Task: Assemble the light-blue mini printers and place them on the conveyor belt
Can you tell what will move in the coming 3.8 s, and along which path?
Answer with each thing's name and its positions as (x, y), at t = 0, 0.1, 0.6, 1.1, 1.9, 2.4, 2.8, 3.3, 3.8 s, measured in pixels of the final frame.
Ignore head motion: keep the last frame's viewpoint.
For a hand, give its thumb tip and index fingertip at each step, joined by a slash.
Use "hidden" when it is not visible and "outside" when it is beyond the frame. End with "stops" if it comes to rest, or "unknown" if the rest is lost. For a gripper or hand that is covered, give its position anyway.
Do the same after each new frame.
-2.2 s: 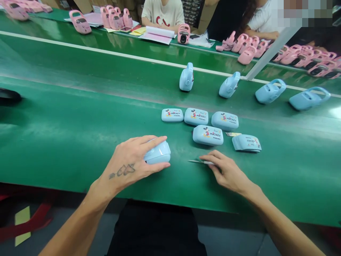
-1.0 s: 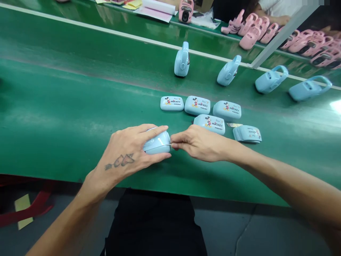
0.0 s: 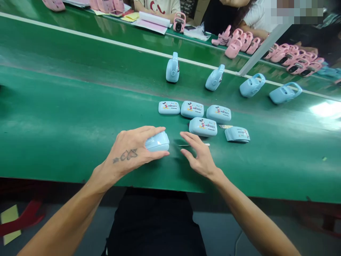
light-blue mini printer body with handle: (157, 142) (157, 142) (157, 142) (157, 143) (157, 144) (158, 143) (143, 142) (142, 138) (152, 133)
thin white-handled pry tool: (196, 145) (196, 145) (196, 145) (187, 145) (171, 147) (169, 146) (170, 147) (210, 159) (210, 159)
left hand: (168, 150)/(164, 129) (167, 150)/(165, 129) (166, 147)/(167, 129) (169, 152)/(166, 131) (170, 151)/(167, 132) (170, 151)/(167, 133) (155, 150)/(153, 128) (154, 134)/(158, 128) (152, 122)/(149, 118)
right hand: (181, 149)/(177, 134) (172, 149)/(169, 126) (165, 144)/(160, 123) (193, 147)/(186, 146) (172, 145)/(173, 151) (178, 145)/(175, 152) (173, 148)/(170, 152) (179, 151)/(174, 133) (150, 148)/(160, 123)

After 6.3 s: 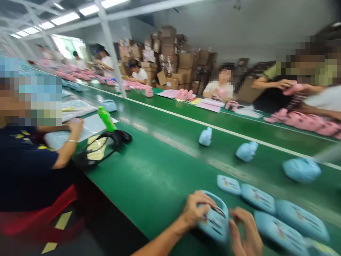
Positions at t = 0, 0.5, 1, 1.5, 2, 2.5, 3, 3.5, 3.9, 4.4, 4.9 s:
light-blue mini printer body with handle: (212, 215) (215, 206) (215, 204) (223, 195) (224, 146) (221, 140) stops
light-blue mini printer body with handle: (206, 137) (206, 137) (206, 137) (206, 137) (206, 137) (206, 137) (185, 150) (177, 189) (179, 188) (187, 194) (190, 203)
light-blue Mickey cover panel: (229, 185) (229, 185) (229, 185) (229, 185) (229, 185) (229, 185) (229, 185) (224, 179) (215, 175) (194, 193) (195, 203)
left hand: (213, 212)/(220, 215) (185, 184)/(195, 183) (183, 184)/(195, 188) (207, 198)/(200, 173) (177, 179)/(176, 171) (176, 183)/(177, 178) (177, 180)/(167, 161) (173, 193)/(171, 178) (174, 181)/(170, 174) (189, 190)/(179, 178) (194, 200)/(182, 183)
right hand: (225, 222)/(225, 212) (209, 213)/(207, 188) (222, 190)/(202, 189) (218, 184)/(209, 180) (217, 145)/(224, 145) (208, 136)/(211, 128) (185, 143)/(183, 142) (227, 190)/(216, 172) (215, 178)/(212, 168) (187, 205)/(191, 181) (195, 235)/(192, 185)

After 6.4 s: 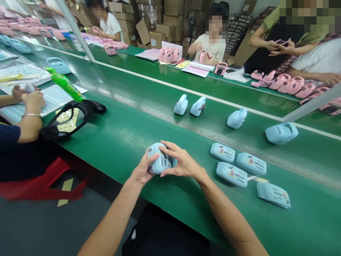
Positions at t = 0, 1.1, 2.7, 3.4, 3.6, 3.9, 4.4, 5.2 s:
light-blue mini printer body with handle: (159, 159) (157, 160) (158, 152) (191, 120) (199, 112) (200, 108) stops
light-blue mini printer body with handle: (198, 107) (198, 107) (198, 107) (198, 107) (198, 107) (177, 96) (174, 117) (171, 158)
light-blue Mickey cover panel: (165, 161) (166, 161) (160, 145) hidden hidden hidden hidden hidden
light-blue Mickey cover panel: (232, 173) (232, 173) (232, 173) (232, 173) (232, 173) (232, 173) (232, 173) (228, 165)
left hand: (160, 153)/(159, 146) (163, 155)/(158, 148) (141, 146)/(151, 145) (154, 142)/(155, 138) (155, 147)/(158, 145) (154, 146)/(158, 146) (160, 145)/(155, 133) (159, 153)/(160, 145)
right hand: (160, 180)/(156, 147) (161, 181)/(156, 150) (175, 142)/(164, 144) unknown

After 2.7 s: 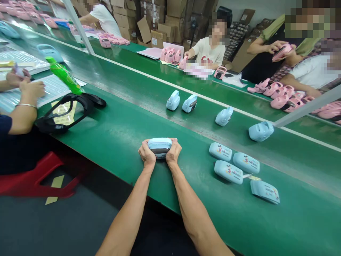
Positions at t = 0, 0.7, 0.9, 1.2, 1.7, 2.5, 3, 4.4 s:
light-blue mini printer body with handle: (160, 149) (193, 119) (201, 112) (202, 108) stops
light-blue mini printer body with handle: (190, 103) (190, 103) (190, 103) (182, 97) (177, 117) (170, 154) (167, 152) (167, 155)
light-blue Mickey cover panel: (229, 171) (229, 171) (229, 171) (229, 171) (229, 171) (225, 164) (232, 162) (162, 154)
left hand: (142, 142)/(151, 143) (154, 140)/(155, 136) (156, 144)/(158, 143) (154, 144)/(158, 144) (160, 143)/(156, 131) (161, 150)/(161, 142) (154, 144)/(158, 140) (157, 147)/(164, 146)

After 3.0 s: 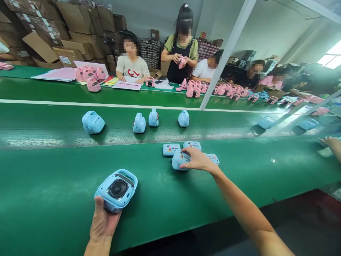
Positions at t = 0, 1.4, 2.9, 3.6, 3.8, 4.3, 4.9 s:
light-blue mini printer body with handle: (117, 190) (108, 199) (102, 185) (107, 189) (109, 185) (115, 178) (147, 128)
light-blue Mickey cover panel: (181, 159) (102, 202) (104, 189) (111, 180) (112, 178) (120, 183) hidden
left hand: (95, 191)/(103, 181) (98, 194)/(113, 184) (111, 192)/(94, 181) (90, 185)/(115, 176) (90, 186)/(114, 177) (91, 171)/(107, 168) (111, 181)/(116, 178)
right hand: (180, 169)/(180, 154) (126, 184)/(117, 170) (118, 183)/(120, 169) (131, 167)/(121, 173) (134, 166)/(123, 172) (124, 169)/(129, 165) (152, 128)/(157, 120)

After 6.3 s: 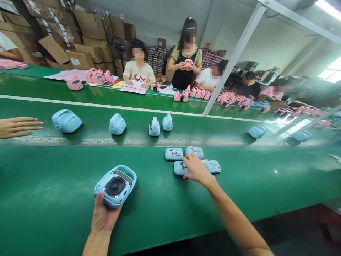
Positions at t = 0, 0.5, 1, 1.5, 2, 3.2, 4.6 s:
light-blue mini printer body with handle: (115, 186) (118, 188) (101, 207) (100, 211) (110, 202) (101, 212) (108, 198)
light-blue Mickey cover panel: (182, 167) (182, 169) (118, 195) (116, 202) (110, 201) (114, 205) (115, 182)
left hand: (99, 187)/(107, 179) (112, 184)/(111, 178) (115, 191)/(113, 183) (116, 195)/(110, 186) (111, 191)/(116, 185) (117, 197)/(110, 188) (100, 184)/(111, 181)
right hand: (185, 178)/(180, 162) (178, 169)/(179, 158) (114, 206)/(119, 177) (118, 231)/(106, 189) (124, 213)/(115, 178) (126, 226)/(109, 194) (127, 179)/(125, 170)

